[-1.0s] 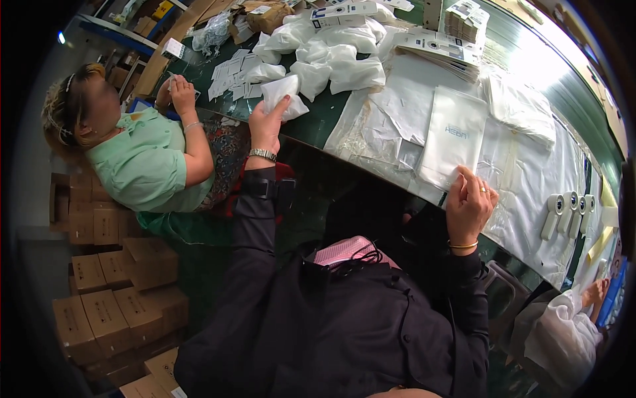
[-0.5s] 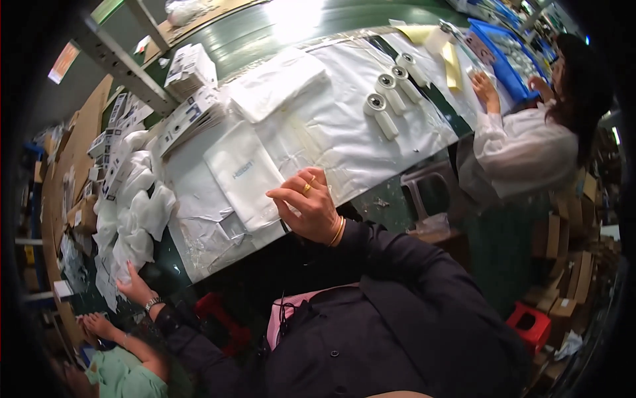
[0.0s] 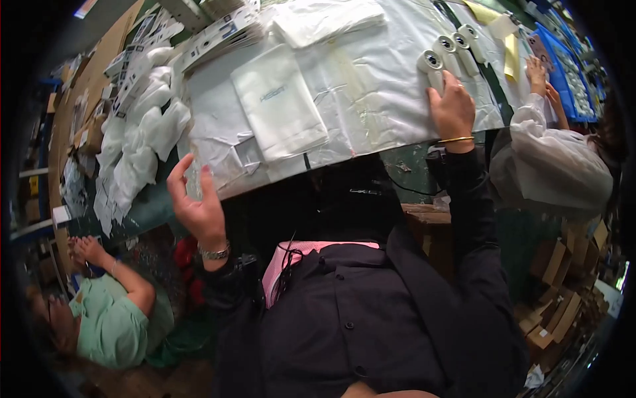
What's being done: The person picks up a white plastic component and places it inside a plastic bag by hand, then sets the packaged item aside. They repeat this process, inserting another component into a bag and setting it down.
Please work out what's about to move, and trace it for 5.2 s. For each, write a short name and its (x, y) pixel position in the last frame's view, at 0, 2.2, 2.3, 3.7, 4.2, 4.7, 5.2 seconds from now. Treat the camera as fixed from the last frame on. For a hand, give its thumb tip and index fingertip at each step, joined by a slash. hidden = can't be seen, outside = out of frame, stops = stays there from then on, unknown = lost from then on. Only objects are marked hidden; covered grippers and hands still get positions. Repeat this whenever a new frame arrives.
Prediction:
white handheld fan: (433, 70) (295, 148) (295, 149) (293, 164) (283, 142) (282, 140) (280, 126)
frosted plastic bag with logo: (279, 102) (277, 127) (277, 128) (273, 140) (272, 128) (276, 134) (286, 142)
left hand: (205, 167)/(187, 156) (276, 137)/(271, 135) (273, 135)/(269, 133) (285, 165)/(299, 161) (283, 170)/(301, 171) (295, 179)/(306, 189) (288, 191)/(294, 200)
right hand: (430, 89)/(442, 73) (310, 168)/(297, 139) (311, 169)/(297, 140) (298, 176)/(296, 146) (295, 158)/(292, 128) (304, 137)/(294, 113) (323, 172)/(324, 152)

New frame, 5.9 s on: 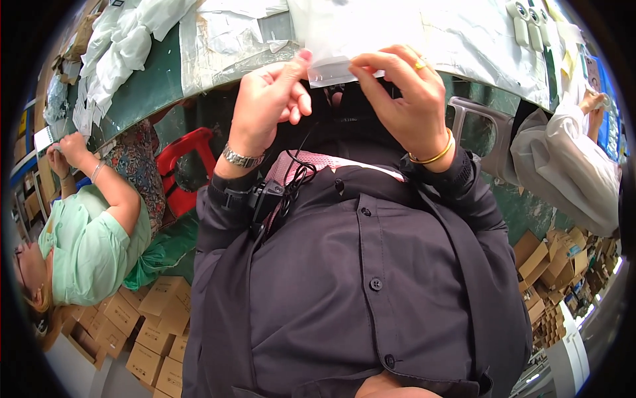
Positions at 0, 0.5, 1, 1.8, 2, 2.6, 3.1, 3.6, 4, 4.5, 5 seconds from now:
frosted plastic bag with logo: (340, 28) (328, 29) (329, 29) (324, 31) (324, 31) (322, 18) (326, 19) (318, 20) (331, 19) (348, 9) (120, 10)
left hand: (303, 61)/(311, 77) (308, 65)/(319, 77) (310, 66)/(318, 78) (268, 68)/(273, 50) (287, 64)/(303, 49) (299, 32)/(294, 40) (299, 33)/(293, 40) (288, 23)/(266, 30) (349, 41)/(307, 18) (357, 37)/(328, 3) outside/(120, 14)
right hand: (362, 64)/(361, 55) (318, 82)/(321, 70) (324, 89)/(332, 80) (421, 81)/(426, 62) (364, 70)/(354, 52) (356, 22)/(367, 28) (356, 17)/(367, 28) (360, 20)/(365, 19) (370, 16)/(369, 8) (369, 22)/(367, 16) (374, 20)/(371, 10)

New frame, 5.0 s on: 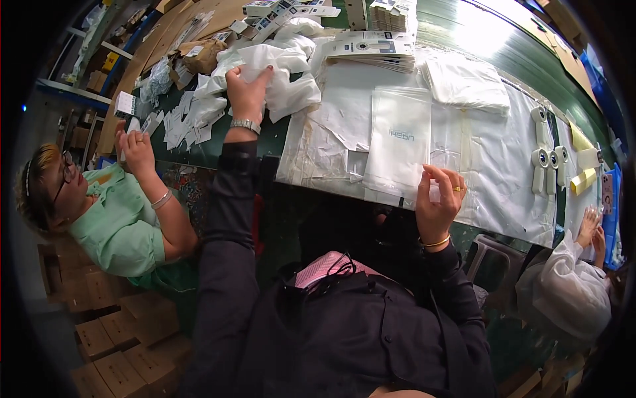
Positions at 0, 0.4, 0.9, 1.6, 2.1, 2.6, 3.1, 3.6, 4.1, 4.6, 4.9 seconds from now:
white handheld fan: (539, 169) (539, 169) (539, 166) (510, 161) (465, 165) (470, 183) (475, 185) (431, 192) (419, 203) (414, 207) (411, 195)
white handheld fan: (552, 171) (552, 171) (553, 168) (525, 158) (482, 153) (493, 164) stops
frosted plastic bag with logo: (252, 66) (248, 64) (270, 60) hidden hidden hidden hidden hidden hidden hidden hidden
frosted plastic bag with logo: (399, 139) (399, 139) (399, 139) (399, 139) (399, 139) (399, 139) (399, 139) (410, 150) stops
left hand: (273, 66)/(248, 65) (249, 61)/(220, 61) (324, 139)/(317, 146) (327, 136)/(320, 140) (329, 138)/(322, 142) (347, 152)/(341, 152) (397, 195)/(401, 186) (405, 188)/(406, 180) (403, 172)/(397, 170) (408, 169)/(406, 164) (408, 182)/(407, 169)
right hand: (427, 174)/(427, 167) (426, 175)/(427, 168) (526, 166)/(540, 165) (503, 173)/(510, 169) (466, 180)/(474, 171) (471, 192)/(475, 173) (458, 196)/(474, 180) (421, 212)/(437, 188) (416, 224)/(424, 201) (408, 227)/(417, 197) (405, 210)/(419, 178)

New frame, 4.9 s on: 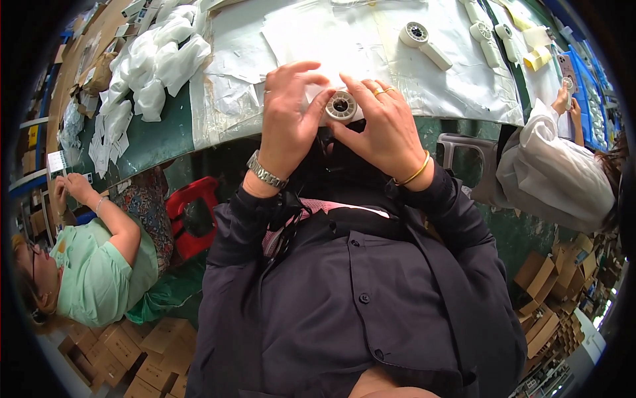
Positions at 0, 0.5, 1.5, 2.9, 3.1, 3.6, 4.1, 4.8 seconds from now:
white handheld fan: (339, 102) (319, 109) (332, 65) (326, 62) stops
frosted plastic bag with logo: (322, 58) (316, 69) (320, 70) (332, 80) (331, 79) (327, 75) stops
left hand: (328, 88)/(321, 76) (302, 105)/(309, 106) (324, 120)/(332, 128) (316, 115)/(317, 138) (313, 111)/(317, 136) (318, 110)/(324, 136) (312, 111)/(314, 138) (316, 110)/(321, 136)
right hand: (338, 120)/(340, 80) (324, 120)/(336, 98) (344, 76)/(342, 52) (331, 133)/(333, 128) (325, 134)/(327, 128) (321, 132)/(325, 125) (330, 134)/(337, 125) (326, 131)/(332, 123)

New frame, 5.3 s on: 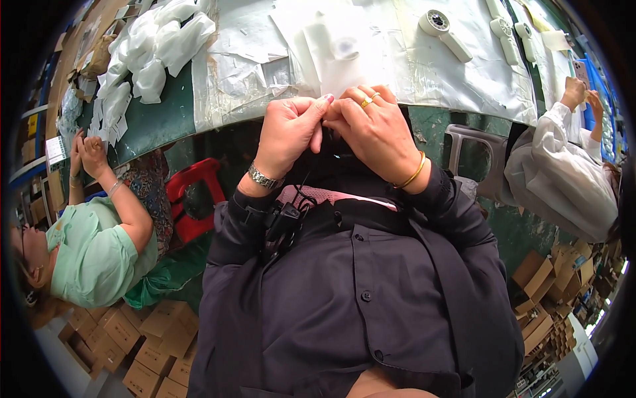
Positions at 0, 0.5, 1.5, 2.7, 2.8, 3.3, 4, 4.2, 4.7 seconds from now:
white handheld fan: (337, 45) (337, 44) (337, 48) (335, 50) (334, 51) (332, 56) (332, 57) (334, 57) hidden
frosted plastic bag with logo: (339, 58) (339, 57) (335, 57) (334, 58) (332, 59) (329, 64) (329, 74) (329, 72) (333, 60)
left hand: (326, 97)/(331, 122) (328, 95)/(336, 120) (327, 92)/(334, 121) (329, 91)/(333, 119) (332, 92)/(334, 120) (316, 93)/(316, 119) (285, 107)/(288, 89) (306, 101)/(313, 85) (313, 65)/(307, 78)
right hand: (331, 120)/(335, 111) (329, 119)/(337, 108) (330, 116)/(338, 107) (332, 119)/(338, 107) (331, 118)/(336, 107) (357, 132)/(364, 127) (403, 116)/(398, 95) (367, 114)/(355, 99) (360, 64)/(366, 77)

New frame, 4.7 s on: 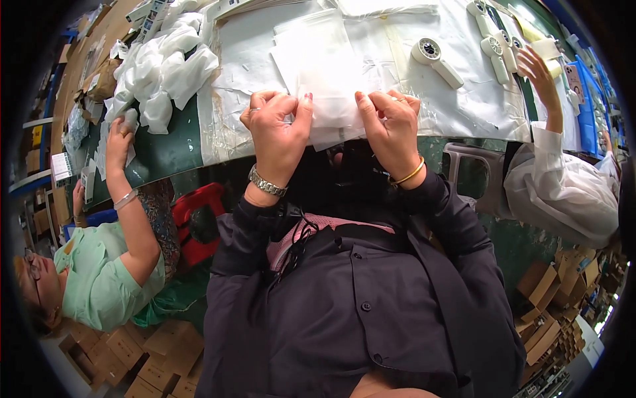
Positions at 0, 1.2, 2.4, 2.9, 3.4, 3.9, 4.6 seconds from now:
white handheld fan: (435, 61) (435, 61) (435, 61) (433, 54) (398, 96) (356, 108) (361, 146)
frosted plastic bag with logo: (331, 98) (344, 93) (134, 102) (136, 122) stops
left hand: (313, 102)/(307, 115) (338, 123)/(347, 91) (144, 124)/(134, 106) (292, 120)/(292, 100) (319, 118)/(326, 104) (329, 122)/(324, 116) (327, 106)/(325, 102)
right hand: (356, 100)/(363, 112) (372, 122)/(370, 116) (456, 113)/(459, 104) (418, 52)/(436, 46) (398, 114)/(396, 85) (357, 133)/(369, 98) (361, 167)/(373, 125)

